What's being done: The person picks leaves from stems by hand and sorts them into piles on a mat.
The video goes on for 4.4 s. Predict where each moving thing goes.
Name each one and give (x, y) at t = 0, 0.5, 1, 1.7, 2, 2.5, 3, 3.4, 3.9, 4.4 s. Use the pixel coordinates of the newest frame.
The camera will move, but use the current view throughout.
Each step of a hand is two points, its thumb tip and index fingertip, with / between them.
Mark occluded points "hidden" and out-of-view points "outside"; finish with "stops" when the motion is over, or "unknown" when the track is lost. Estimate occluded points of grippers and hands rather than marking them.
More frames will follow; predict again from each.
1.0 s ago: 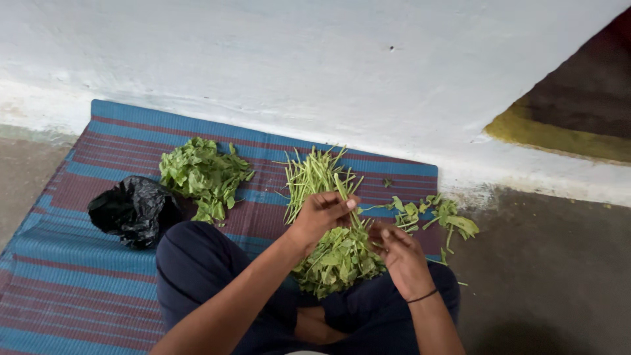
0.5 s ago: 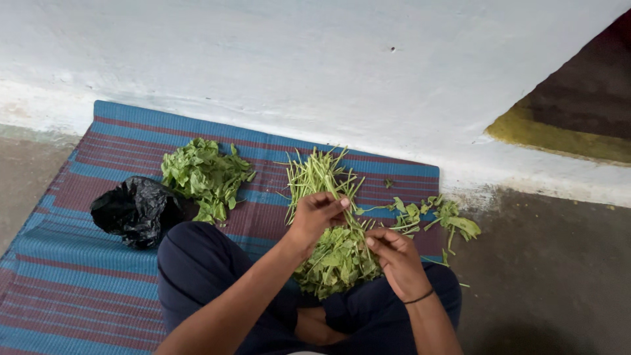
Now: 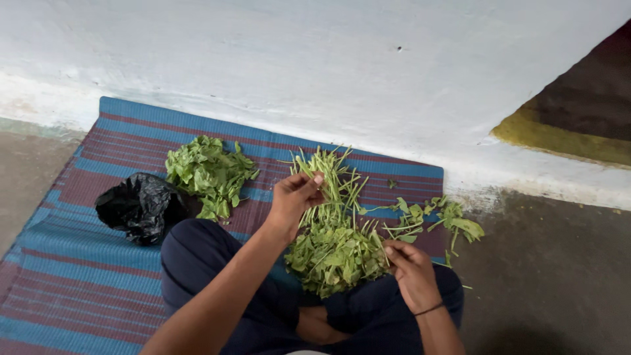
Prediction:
green stem: (330, 192) (339, 219) (334, 238) (331, 218) hidden hidden hidden hidden hidden hidden
thin stem piece: (383, 250) (368, 241) (363, 239) (384, 231) (400, 243) hidden hidden hidden hidden hidden
large yellow-green leaf: (468, 228) (468, 228) (468, 228) (468, 228) (468, 228) (468, 228) (467, 222) (429, 220) (352, 231) (351, 240)
left hand: (319, 177)/(323, 179) (339, 215)/(340, 217) (331, 242)/(331, 241) (334, 214)/(337, 217) (301, 182)/(294, 177) (294, 239)/(293, 225) (290, 247)/(295, 229) (304, 232)/(305, 225) (348, 226)/(347, 226) (347, 227)/(349, 224)
right hand: (389, 249)/(384, 243) (366, 248)/(366, 240) (363, 241)/(364, 239) (386, 234)/(384, 230) (411, 249)/(405, 248) (450, 229)/(449, 226) (443, 233)/(456, 227) (438, 226)/(441, 221) (361, 234)/(358, 226) (356, 232)/(356, 226)

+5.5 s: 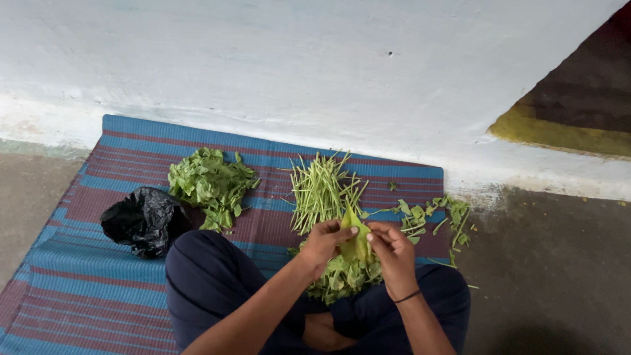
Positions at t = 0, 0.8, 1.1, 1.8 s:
large yellow-green leaf: (355, 240) (359, 243) (362, 249) (363, 255)
left hand: (355, 229)/(354, 231) (356, 237)/(355, 240) (358, 241)/(357, 243) (349, 230)/(354, 226)
right hand: (369, 235)/(368, 227) (368, 236)/(363, 235) (365, 237)/(361, 238) (362, 244)/(358, 243)

